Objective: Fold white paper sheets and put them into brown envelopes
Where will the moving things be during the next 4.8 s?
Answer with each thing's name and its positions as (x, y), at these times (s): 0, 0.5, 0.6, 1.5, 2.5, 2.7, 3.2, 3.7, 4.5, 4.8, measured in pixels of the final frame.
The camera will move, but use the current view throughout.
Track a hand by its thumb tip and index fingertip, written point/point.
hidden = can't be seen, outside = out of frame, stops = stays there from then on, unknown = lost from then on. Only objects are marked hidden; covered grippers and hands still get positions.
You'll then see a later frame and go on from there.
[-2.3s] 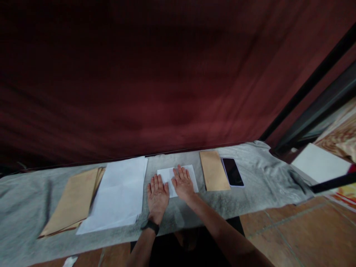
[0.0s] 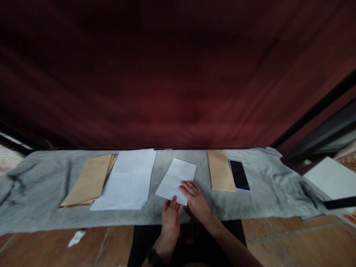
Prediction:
left hand: (175, 196)/(172, 198) (187, 198)/(187, 187) (191, 188)/(192, 178) (172, 213)/(175, 194) (166, 209)/(177, 195) (167, 209)/(177, 195) (170, 206)/(177, 195) (164, 181)/(164, 182) (168, 179)/(167, 173) (185, 187)/(185, 174)
right hand: (190, 198)/(179, 188) (193, 208)/(182, 196) (191, 209)/(181, 197) (192, 209)/(182, 197) (184, 174)/(183, 166) (186, 171)/(185, 163) (201, 203)/(190, 192) (196, 170)/(195, 175) (182, 191)/(181, 181) (183, 191)/(182, 182)

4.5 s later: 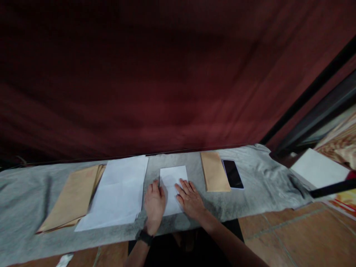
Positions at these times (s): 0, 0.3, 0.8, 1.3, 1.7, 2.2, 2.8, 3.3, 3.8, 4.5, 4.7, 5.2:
folded white paper sheet: (174, 189) (174, 186) (175, 188) (174, 188) (175, 188) (174, 187) (175, 189) (175, 189) (174, 189) (175, 190) (175, 189) (172, 169)
left hand: (161, 187)/(160, 180) (179, 192)/(179, 179) (170, 198)/(165, 184) (179, 209)/(178, 195) (179, 209)/(179, 193) (178, 209)/(178, 194) (166, 207)/(162, 192) (180, 186)/(180, 174) (180, 199)/(181, 185) (183, 212)/(185, 197) (183, 213)/(185, 197) (160, 180)/(149, 169)
right hand: (177, 197)/(176, 186) (178, 197)/(176, 187) (185, 198)/(185, 184) (178, 192)/(179, 183) (174, 180)/(172, 172) (174, 192)/(174, 181) (185, 206)/(184, 191) (186, 206)/(184, 191) (186, 207)/(184, 191) (190, 184)/(189, 178) (186, 179)/(185, 178) (185, 165)/(186, 166)

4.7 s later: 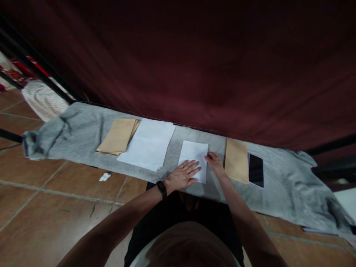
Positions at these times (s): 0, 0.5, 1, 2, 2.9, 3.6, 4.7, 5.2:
folded white paper sheet: (193, 161) (198, 142) (195, 164) (195, 168) (195, 164) (196, 159) (196, 156) (195, 156)
left hand: (196, 181)/(201, 170) (185, 148)/(177, 135) (177, 169)/(186, 168) (199, 167)/(204, 159) (182, 175)/(185, 175) (185, 158)/(185, 161) (186, 151)/(183, 151) (186, 151)/(183, 151)
right hand: (205, 156)/(204, 155) (213, 142)/(212, 144) (209, 178)/(199, 173) (203, 189)/(198, 177) (206, 184)/(200, 178) (208, 164)/(207, 164) (204, 157)/(206, 150) (198, 161)/(201, 152)

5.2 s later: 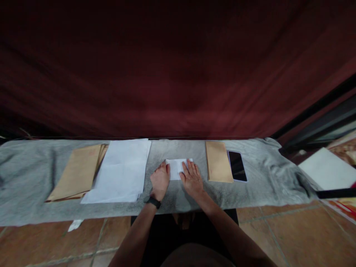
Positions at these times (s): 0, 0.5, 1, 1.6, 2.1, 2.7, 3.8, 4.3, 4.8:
left hand: (167, 166)/(165, 167) (185, 172)/(183, 163) (181, 172)/(174, 162) (170, 175)/(166, 165) unknown
right hand: (182, 174)/(183, 163) (185, 174)/(183, 164) (189, 167)/(190, 158) (187, 176)/(189, 164) (187, 176)/(189, 164) (190, 169)/(185, 166) (181, 178)/(180, 168) (187, 167)/(188, 159) (184, 173)/(184, 162)

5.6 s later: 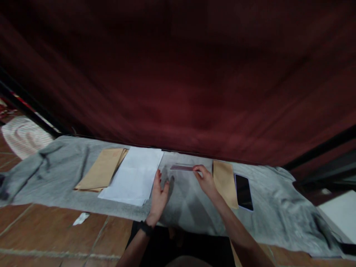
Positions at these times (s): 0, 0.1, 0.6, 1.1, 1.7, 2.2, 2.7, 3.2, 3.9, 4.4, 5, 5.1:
folded white paper sheet: (182, 168) (183, 176) (185, 188) (185, 188) (186, 188) (185, 187) (186, 188) (186, 188) (186, 188) (185, 190) (185, 184) (185, 191)
right hand: (196, 175)/(191, 173) (197, 184)/(191, 183) (193, 191)/(188, 183) (193, 194)/(195, 182) (190, 197)/(191, 185) (193, 197)/(195, 184) (191, 194)/(193, 182) (191, 195)/(194, 183) (198, 194)/(197, 181) (200, 193)/(194, 189) (203, 198)/(195, 194) (202, 205)/(194, 200)

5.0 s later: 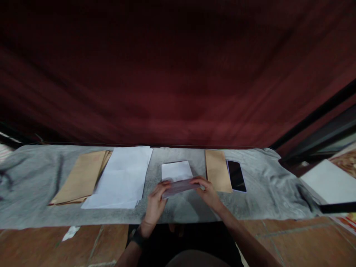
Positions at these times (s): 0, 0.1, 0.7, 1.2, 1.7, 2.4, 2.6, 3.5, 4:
folded white paper sheet: (178, 179) (179, 186) (180, 191) (180, 191) (179, 190) (179, 186) (179, 181) stops
left hand: (164, 195)/(172, 189) (164, 201)/(173, 193) (164, 213)/(177, 198) (190, 184)/(192, 175) (163, 198)/(172, 187) (162, 202)/(170, 193) (166, 191)/(166, 187) (167, 182)/(165, 177) (167, 181)/(166, 175)
right hand: (197, 189)/(190, 186) (197, 196)/(188, 193) (200, 209)/(186, 197) (198, 207)/(185, 198) (197, 207)/(187, 196) (195, 198)/(187, 192) (194, 188)/(191, 185) (193, 185)/(192, 174) (182, 188)/(185, 176)

